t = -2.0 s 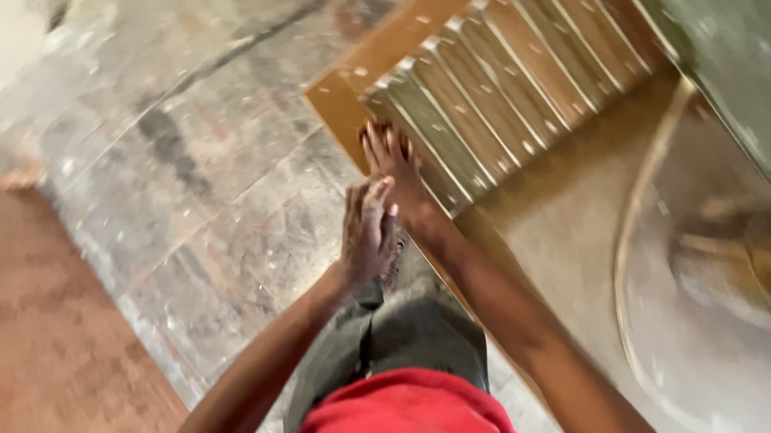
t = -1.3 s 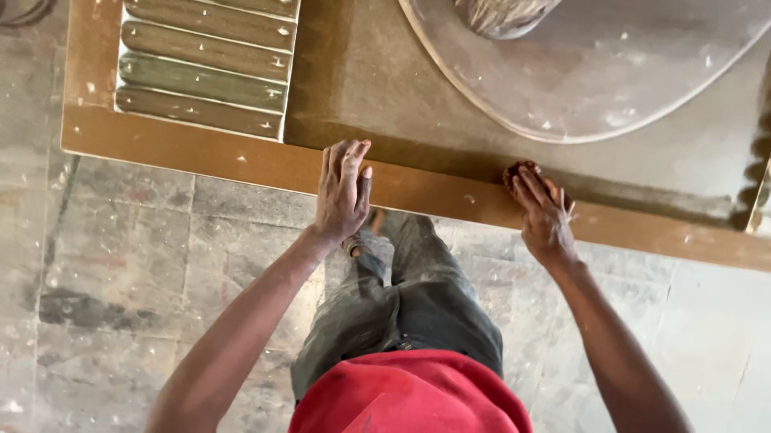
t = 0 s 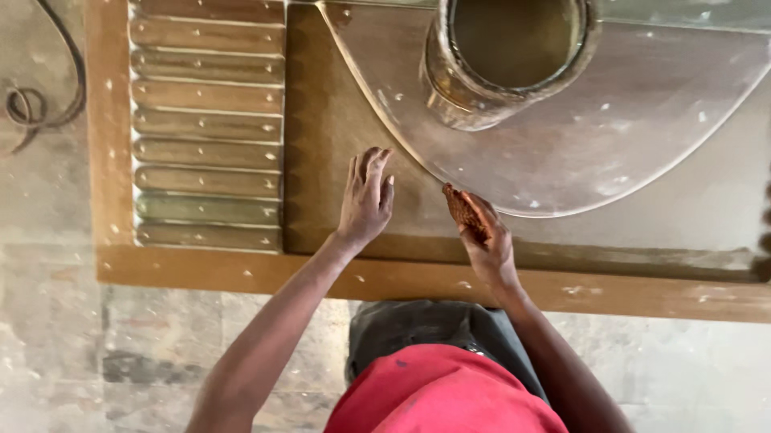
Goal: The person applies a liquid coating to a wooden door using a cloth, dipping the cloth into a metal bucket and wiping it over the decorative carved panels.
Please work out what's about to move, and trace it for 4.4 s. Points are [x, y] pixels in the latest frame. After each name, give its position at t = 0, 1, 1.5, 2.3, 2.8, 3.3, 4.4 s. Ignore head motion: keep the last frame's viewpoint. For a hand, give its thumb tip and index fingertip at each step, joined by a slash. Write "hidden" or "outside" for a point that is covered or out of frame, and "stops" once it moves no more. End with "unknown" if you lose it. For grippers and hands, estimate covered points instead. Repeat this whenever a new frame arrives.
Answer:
red checkered cloth: [470, 216] [373, 124] [317, 34] [522, 212] [639, 164] [698, 66] [648, 124]
left hand: [390, 177]/[388, 148] [309, 118]/[294, 87] [297, 159]/[282, 129] [421, 173]/[429, 145] [514, 170]/[531, 144] [557, 164]/[568, 124] [555, 160]/[567, 127]
right hand: [462, 227]/[466, 194] [362, 147]/[361, 112] [303, 60]/[312, 34] [515, 229]/[511, 204] [635, 183]/[629, 168] [703, 80]/[691, 64] [649, 137]/[642, 112]

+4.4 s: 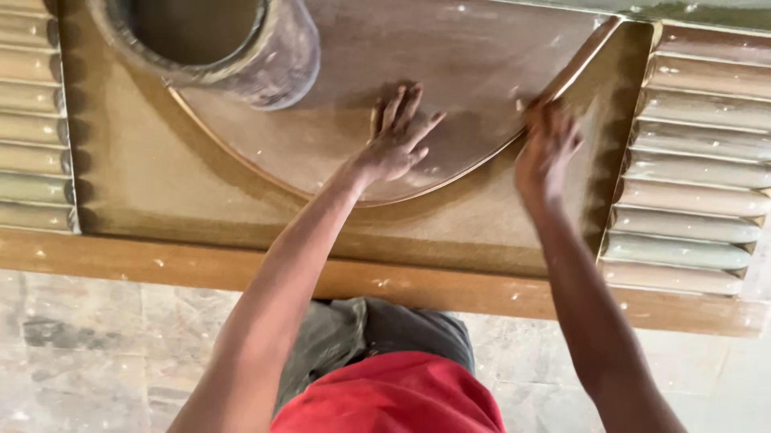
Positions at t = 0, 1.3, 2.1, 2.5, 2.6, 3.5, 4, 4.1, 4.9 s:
red checkered cloth: [542, 115] hidden [580, 131] [669, 98] [657, 168] [655, 160] [548, 225] [463, 213] [191, 154]
left hand: [428, 150]/[442, 112] [145, 196]/[124, 175] [300, 224]/[297, 202] [454, 249]/[463, 223] [456, 245]/[464, 221] [413, 241]/[420, 222] [312, 231]/[305, 212] [268, 223]/[255, 204] [120, 166]/[93, 137]
right hand: [544, 132]/[536, 101] [199, 91]/[155, 47] [580, 167]/[578, 120] [673, 147]/[659, 92] [652, 211]/[642, 162] [640, 185]/[626, 140] [542, 254]/[524, 222] [463, 247]/[441, 219] [210, 174]/[175, 161]

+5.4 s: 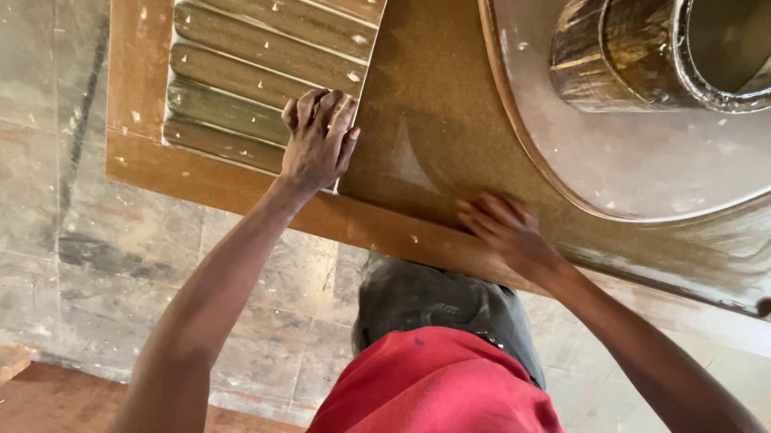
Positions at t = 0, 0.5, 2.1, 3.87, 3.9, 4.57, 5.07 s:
red checkered cloth: [492, 212] [401, 137] outside [694, 96] [683, 118] [575, 191] outside
left hand: [358, 132]/[354, 100] [349, 116]/[344, 85] outside outside outside [471, 89]/[492, 56] [559, 100]/[596, 74]
right hand: [502, 242]/[466, 214] [391, 173]/[379, 139] outside [717, 104]/[727, 69] [705, 127]/[711, 91] [566, 218]/[565, 175] [770, 154]/outside

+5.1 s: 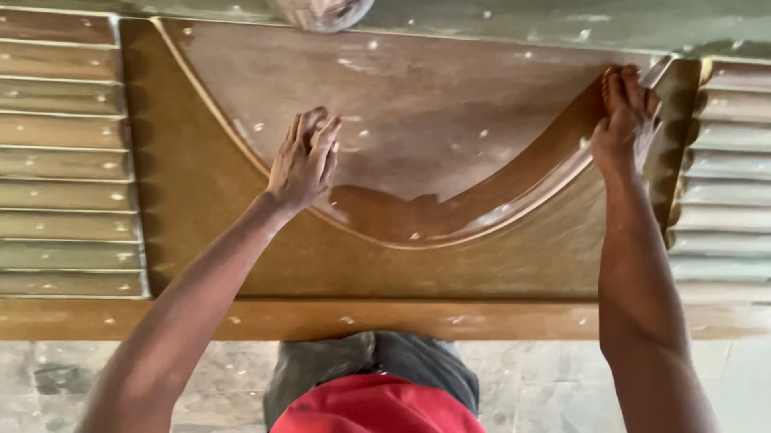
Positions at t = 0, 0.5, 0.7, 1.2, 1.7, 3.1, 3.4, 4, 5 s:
red checkered cloth: [619, 84] [572, 158] [459, 222] [262, 122] [223, 56] [254, 53] [344, 40] [709, 58] [285, 107]
left hand: [335, 143]/[341, 116] [363, 155]/[374, 129] [322, 157]/[326, 130] [171, 138]/[167, 108] [156, 105]/[143, 70] outside [200, 42]/outside [216, 88]/[199, 48] [189, 64]/[159, 28]
right hand: [611, 123]/[615, 71] [574, 190]/[559, 150] [461, 245]/[447, 221] [263, 164]/[244, 119] [238, 105]/[201, 46] [237, 75]/[209, 45] [336, 72]/[313, 24] [701, 94]/[704, 52] [278, 139]/[259, 99]

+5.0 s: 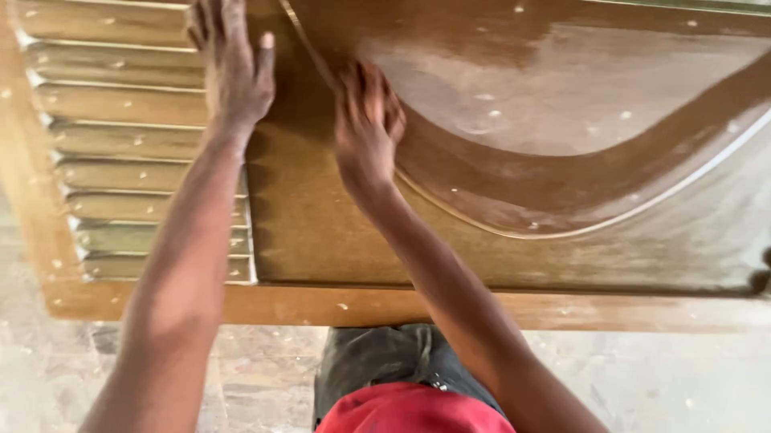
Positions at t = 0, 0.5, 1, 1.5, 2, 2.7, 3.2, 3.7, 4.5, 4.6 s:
red checkered cloth: [369, 87] [547, 137] [563, 136] [419, 74] [467, 61] [537, 41] [608, 57] [672, 70] outside [306, 19]
left hand: [266, 31]/outside [281, 36]/outside [280, 44]/outside [274, 38]/outside [284, 40]/outside [263, 39]/outside [261, 40]/[253, 3] [260, 37]/outside [209, 22]/outside [219, 22]/outside
right hand: [357, 123]/[341, 76] [534, 172]/[534, 125] [553, 150]/[577, 118] [424, 111]/[399, 79] unknown

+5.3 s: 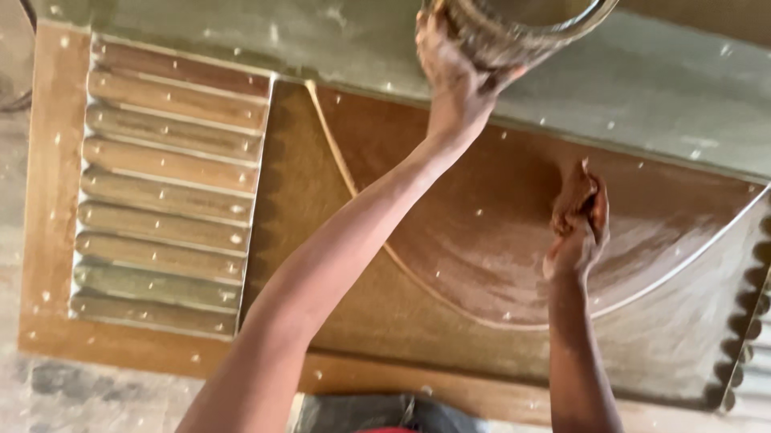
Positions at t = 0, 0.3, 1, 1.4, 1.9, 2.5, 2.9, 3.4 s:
red checkered cloth: [575, 200] [585, 181] [408, 74] [240, 45] [279, 59] [149, 27] [197, 45] [633, 155]
stained metal bucket: [516, 29] [517, 10] outside stops
left hand: [520, 72]/[436, 9] [506, 57]/outside [214, 90]/[192, 52] [132, 114]/[104, 103] [127, 111]/[97, 90] [113, 97]/[96, 85] [130, 102]/[95, 86] [326, 134]/[317, 107]
right hand: [566, 218]/[591, 175] [581, 202]/[610, 157] [409, 115]/[390, 70] [182, 65]/[158, 22] [307, 95]/[286, 58] [171, 56]/[134, 34] [231, 85]/[198, 52] [593, 191]/[630, 140]

